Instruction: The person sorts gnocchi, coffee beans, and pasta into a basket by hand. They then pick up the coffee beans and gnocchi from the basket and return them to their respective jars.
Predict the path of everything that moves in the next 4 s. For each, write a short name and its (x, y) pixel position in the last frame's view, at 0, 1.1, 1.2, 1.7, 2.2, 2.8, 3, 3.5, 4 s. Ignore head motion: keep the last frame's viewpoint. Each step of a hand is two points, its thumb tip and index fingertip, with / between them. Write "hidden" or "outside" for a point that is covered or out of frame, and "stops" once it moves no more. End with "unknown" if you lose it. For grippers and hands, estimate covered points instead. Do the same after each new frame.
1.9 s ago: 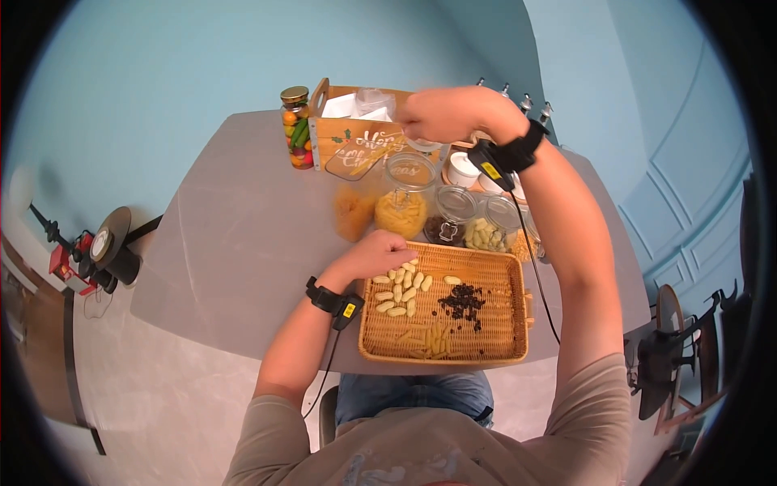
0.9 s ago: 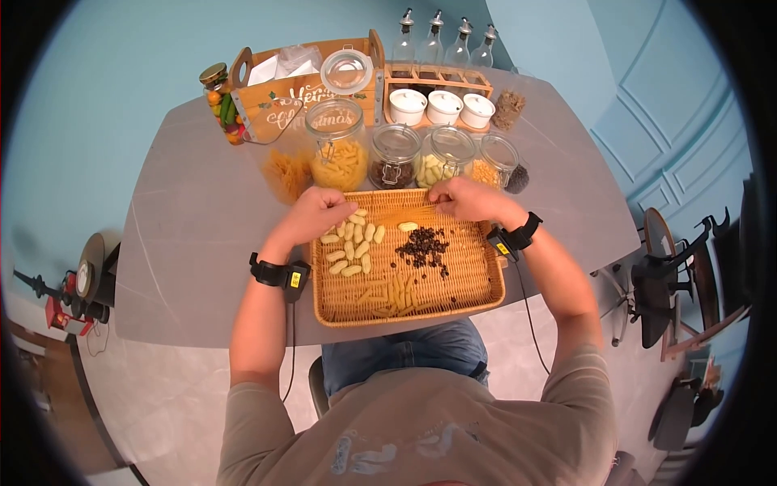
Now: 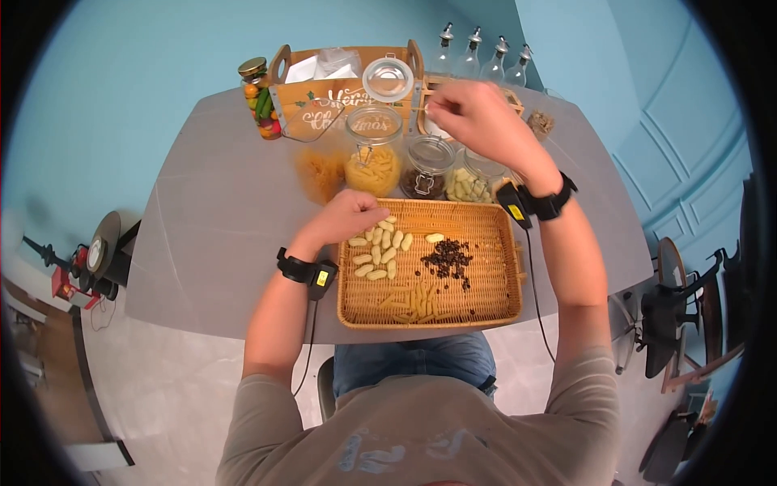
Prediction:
right hand: (437, 112)/(444, 114) (507, 231)/(508, 240) (511, 229)/(510, 237) (513, 224)/(506, 224) (505, 218)/(501, 222) (478, 208)/(475, 218) (475, 210)/(473, 220) (469, 216)/(467, 226) (467, 218)/(467, 229)

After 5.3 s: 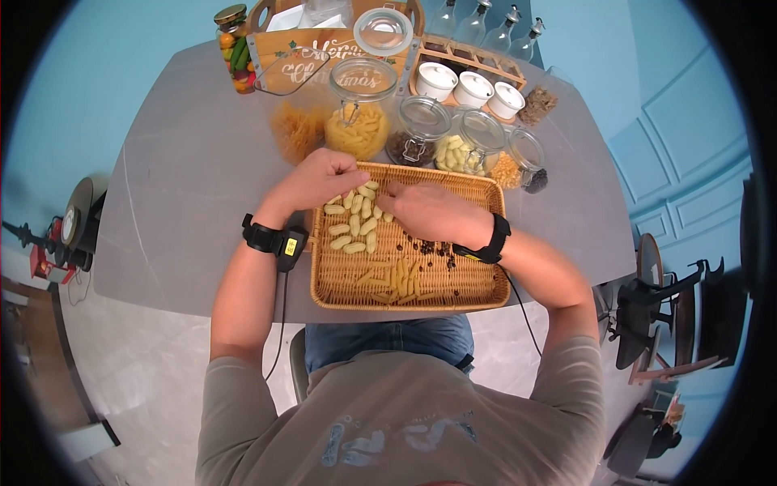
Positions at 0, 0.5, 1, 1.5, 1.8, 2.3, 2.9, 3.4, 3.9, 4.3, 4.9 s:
few pale peanut-shaped pieces: (376, 211) (376, 211) (376, 211) (370, 208) (376, 214) (451, 148) hidden hidden hidden hidden hidden
few pale peanut-shaped pieces: (368, 190) (368, 190) (368, 190) (368, 190) (368, 190) (368, 190) (368, 190) (364, 191) (426, 154) hidden hidden
right hand: (404, 215)/(390, 205) (431, 193)/(423, 186) (486, 125)/(486, 114) (392, 208)/(368, 204) (395, 212)/(377, 208) (462, 160)/(453, 140) (491, 131)/(488, 109) (378, 193)/(370, 190) (432, 166)/(427, 144) (484, 131)/(482, 113) (390, 242)/(376, 234)

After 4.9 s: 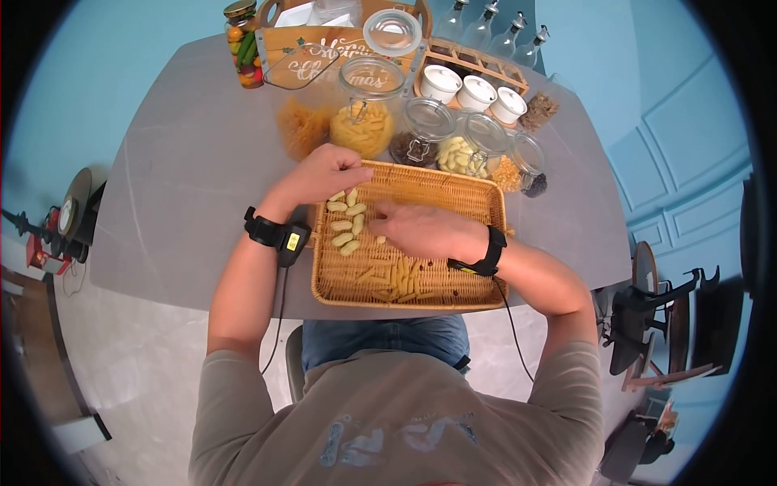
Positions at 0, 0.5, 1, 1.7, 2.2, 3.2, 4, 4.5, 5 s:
few pale peanut-shaped pieces: (379, 237) (497, 125) hidden hidden hidden hidden hidden hidden hidden
few pale peanut-shaped pieces: (345, 242) (345, 242) (333, 233) (338, 229) (494, 120) hidden hidden hidden hidden
few pale peanut-shaped pieces: (357, 217) (357, 217) (357, 217) (357, 217) (357, 217) (361, 206) (433, 172) hidden hidden
left hand: (370, 174)/(347, 187) (369, 172)/(348, 187) (363, 151)/(344, 185) (369, 164)/(346, 187) (367, 163)/(344, 186) (368, 164)/(346, 186) (355, 142)/(343, 183) (354, 140)/(343, 181) (337, 123)/(337, 172)
right hand: (392, 240)/(378, 232) (491, 131)/(491, 115) (356, 251)/(342, 242) (360, 247)/(345, 240) (490, 129)/(489, 114) (382, 222)/(369, 217) (438, 177)/(433, 162) (471, 125)/(467, 108) (380, 203)/(366, 197)

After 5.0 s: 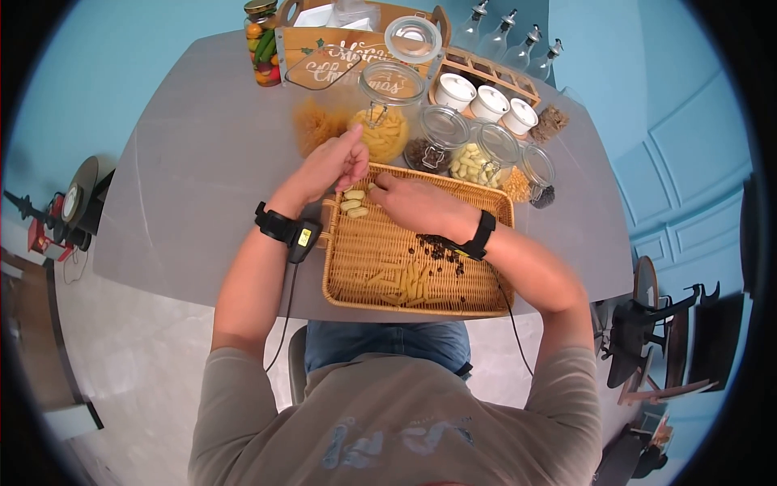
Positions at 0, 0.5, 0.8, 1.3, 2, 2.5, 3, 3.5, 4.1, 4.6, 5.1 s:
few pale peanut-shaped pieces: (370, 190) (486, 154) hidden hidden hidden hidden hidden hidden hidden hidden hidden
pale peanut-shaped piece: (353, 194) (353, 194) (353, 194) (353, 192) (504, 134) hidden hidden hidden hidden hidden hidden
pair of pale peanut-shaped pieces: (353, 208) (353, 208) (353, 208) (353, 208) (353, 208) (352, 213) (386, 239) (495, 146) hidden hidden hidden
left hand: (356, 125)/(353, 174) (358, 127)/(353, 174) (358, 127)/(350, 173) (344, 114)/(334, 159) (351, 118)/(337, 161) stops
right hand: (394, 207)/(380, 201) (479, 162)/(478, 148) (497, 131)/(501, 120) (361, 201)/(357, 187) (499, 140)/(504, 128) (371, 231)/(350, 213) (397, 246)/(387, 235) (499, 155)/(495, 138) (454, 208)/(447, 196) (438, 214)/(436, 203) (442, 218)/(435, 207)

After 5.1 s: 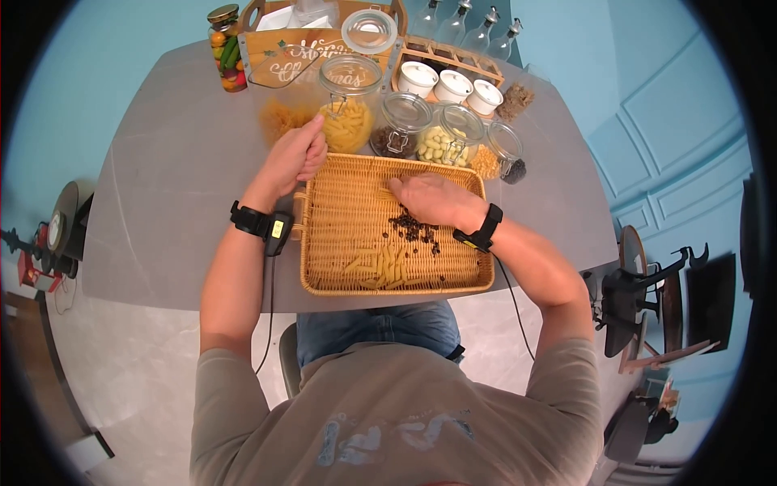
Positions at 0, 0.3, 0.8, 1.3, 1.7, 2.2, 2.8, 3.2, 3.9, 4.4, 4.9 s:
bundle of dry spaghetti: (403, 191) (403, 194) (411, 190) (412, 195) (408, 186) (412, 177) (384, 178) (399, 168) (399, 175) (434, 133) (451, 136)
left hand: (318, 115)/(304, 154) (316, 113)/(303, 154) (316, 114)/(302, 153) (317, 116)/(306, 154) (379, 189)/(377, 165) (407, 188)/(406, 167) (383, 138)/(369, 125) (373, 135)/(363, 122) (377, 140)/(367, 128) (415, 160)/(408, 159) (418, 147)/(413, 161)
right hand: (412, 200)/(404, 190) (405, 196)/(405, 186) (424, 197)/(417, 186) (418, 203)/(419, 199) (412, 196)/(410, 188) (401, 188)/(394, 177) (365, 181)/(377, 189) (379, 172)/(385, 181) (382, 184)/(389, 190) (412, 128)/(413, 143) (431, 128)/(429, 142)

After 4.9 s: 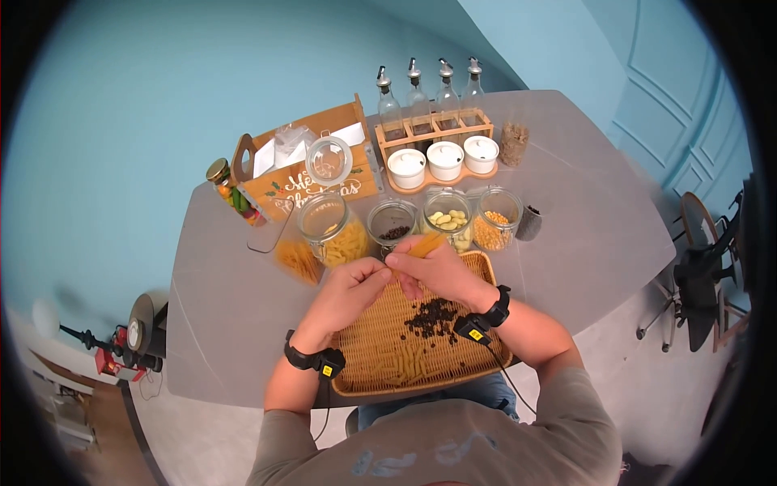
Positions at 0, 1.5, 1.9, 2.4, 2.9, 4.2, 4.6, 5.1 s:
bundle of dry spaghetti: (418, 252) (384, 235) stops
left hand: (388, 274)/(390, 285) (379, 244)/(377, 248) (377, 245)/(373, 247) (376, 243)/(373, 246) (375, 242)/(373, 246) (373, 246)/(366, 236) (378, 239)/(370, 241) (375, 240)/(370, 241)

